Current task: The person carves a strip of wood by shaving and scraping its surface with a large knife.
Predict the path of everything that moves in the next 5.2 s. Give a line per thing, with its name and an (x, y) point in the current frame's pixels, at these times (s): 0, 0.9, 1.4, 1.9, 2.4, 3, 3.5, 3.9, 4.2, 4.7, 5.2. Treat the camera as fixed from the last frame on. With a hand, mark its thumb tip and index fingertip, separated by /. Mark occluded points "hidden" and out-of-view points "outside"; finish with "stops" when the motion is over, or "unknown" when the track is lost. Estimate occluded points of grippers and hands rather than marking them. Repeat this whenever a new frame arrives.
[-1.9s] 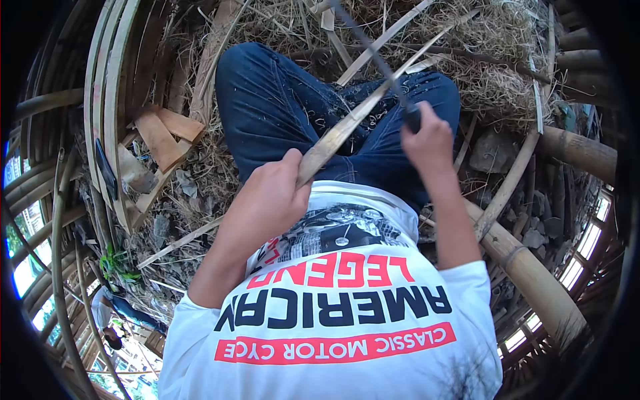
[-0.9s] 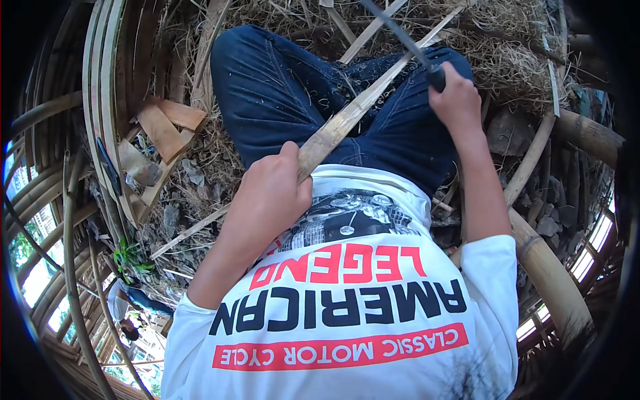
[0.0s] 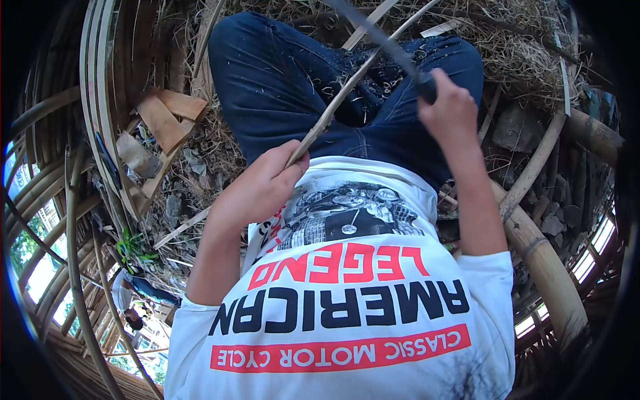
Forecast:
large knife with dark handle: (378, 35) (375, 17) outside outside (381, 22) (379, 23) (441, 1) (362, 49) (401, 29) (442, 7) (406, 10)
long tapered bamboo strip: (348, 88) (367, 68) (382, 71) (365, 67) (378, 62) (377, 66) (377, 67) (396, 52) (387, 70) (373, 76) (355, 64)
left hand: (308, 161)/(305, 166) (314, 161)/(313, 168) (317, 183)/(318, 186) (275, 208)/(278, 211) (306, 191)/(303, 188) (308, 221)/(300, 199) (297, 235)/(291, 209) (314, 210)/(315, 183) (306, 233)/(311, 199) (281, 239)/(284, 211) (300, 192)/(281, 180)
right hand: (424, 92)/(432, 83) (442, 76)/(447, 66) (462, 55)/(469, 48) (465, 39)/(467, 34) (419, 78)/(438, 72) (415, 77)/(441, 91) (460, 42)/(472, 60) (406, 105)/(426, 115) (430, 75)/(450, 94) (463, 44)/(480, 62) (419, 60)/(443, 75)

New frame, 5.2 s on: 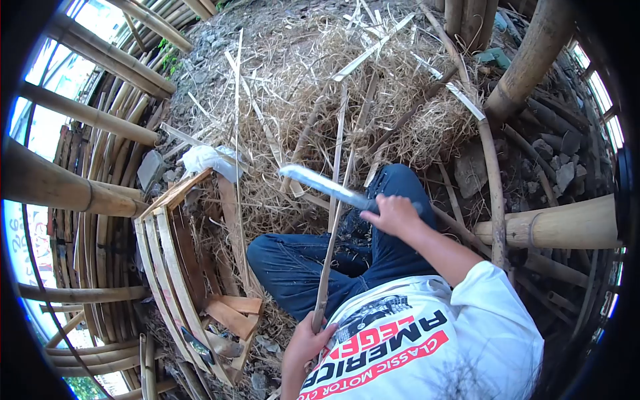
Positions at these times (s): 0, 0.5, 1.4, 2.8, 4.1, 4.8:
large knife with dark handle: (338, 191) (292, 282) (343, 174) (320, 243) (303, 266) (349, 175)
long tapered bamboo strip: (331, 245) (323, 227) (327, 237) (338, 236) (337, 242) (337, 247)
left hand: (338, 326)/(325, 325) (304, 314)/(291, 315) (304, 326)/(289, 323) (306, 322)/(295, 319) (316, 322)/(302, 317) (314, 332)/(302, 327)
right hand: (362, 216)/(384, 208) (333, 294)/(350, 275) (370, 199)/(389, 196) (359, 257)/(380, 244) (344, 275)/(365, 264) (379, 200)/(399, 198)

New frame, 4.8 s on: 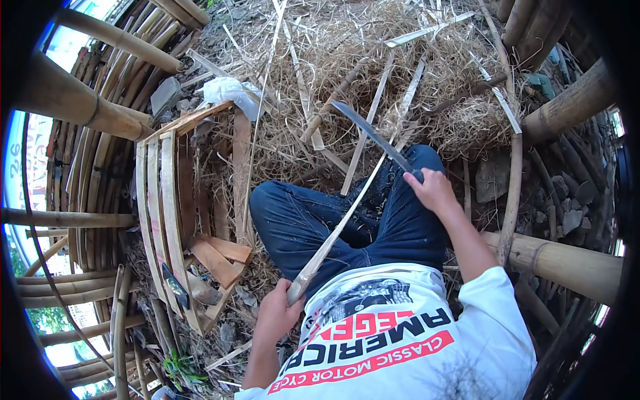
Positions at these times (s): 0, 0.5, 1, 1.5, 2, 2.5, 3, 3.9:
large knife with dark handle: (380, 141) (321, 232) (368, 164) (383, 133) (355, 171) (325, 225) (360, 166) (344, 193)
long tapered bamboo strip: (351, 212) (355, 213) (358, 215) (352, 225) (354, 223) stops
left hand: (305, 297)/(293, 289) (319, 287)/(307, 278) (322, 297)/(311, 290) (312, 307)/(303, 299) (320, 298)/(315, 293) (328, 293)/(324, 288) (327, 297)/(322, 290) (326, 291)/(322, 287)
right hand: (405, 176)/(423, 180) (363, 253)/(387, 245) (402, 189)/(425, 189) (410, 160)/(431, 167) (387, 205)/(410, 206) (368, 248)/(394, 239) (396, 192)/(420, 190) (381, 229)/(406, 228)

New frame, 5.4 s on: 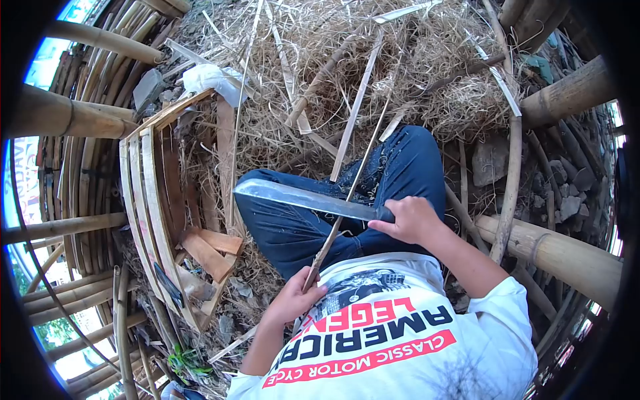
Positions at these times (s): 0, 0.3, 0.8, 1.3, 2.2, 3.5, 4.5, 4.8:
large knife with dark handle: (320, 202) (361, 137) (375, 121) (342, 176) (365, 136) (391, 126) (391, 92) (352, 144)
left hand: (327, 287)/(320, 284) (331, 301)/(319, 292) (331, 302)/(321, 287) (342, 309)/(330, 289) (343, 313)/(334, 293) (349, 309)/(338, 290) (346, 310)/(337, 291) (345, 303)/(335, 287)
right hand: (370, 226)/(397, 217) (397, 167)/(419, 169) (405, 158)/(421, 167) (393, 204)/(413, 199) (400, 182)/(417, 187) (411, 166)/(427, 183) (420, 121)/(440, 133) (389, 182)/(409, 183)

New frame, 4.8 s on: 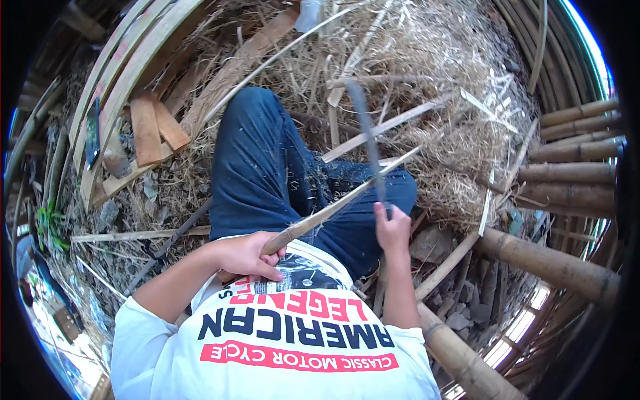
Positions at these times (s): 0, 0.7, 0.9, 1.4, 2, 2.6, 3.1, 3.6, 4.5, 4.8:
large knife with dark handle: (371, 150) (386, 152) (420, 148) (323, 182) (360, 158) (399, 146) (425, 147) (297, 184) (316, 175) (317, 176)
right hand: (375, 202)/(383, 214) (395, 199)/(401, 214) (421, 184)/(421, 205) (341, 238)/(352, 248) (374, 212)/(383, 224) (400, 190)/(401, 206) (415, 182)/(406, 204) (326, 244)/(343, 250) (344, 231)/(361, 238) (345, 233)/(362, 239)

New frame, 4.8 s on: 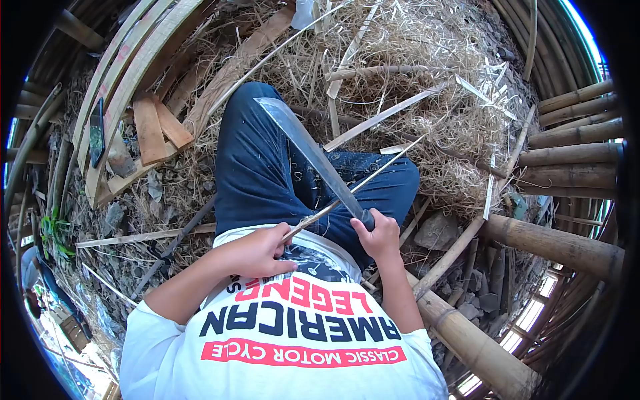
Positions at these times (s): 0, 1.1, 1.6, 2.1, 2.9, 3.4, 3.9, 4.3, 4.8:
large knife with dark handle: (320, 163) (398, 141) (373, 143) (363, 155) (277, 198) (422, 143) (299, 184) (324, 170) (321, 170)
long tapered bamboo strip: (348, 194) (350, 194) (348, 190) (349, 188) (352, 186) (355, 194) (351, 190) stops
left hand: (295, 269)/(285, 248) (297, 266)/(283, 244) (300, 260)/(283, 239) (299, 253)/(280, 235) (304, 249)/(288, 230) (301, 254)/(281, 235) stops
right hand: (351, 218)/(368, 224) (402, 186)/(406, 200) (378, 199)/(385, 211) (383, 203)/(397, 214) (327, 238)/(348, 235) (428, 179)/(428, 198) (336, 236)/(354, 241) (359, 219)/(376, 226) (357, 219)/(376, 223)

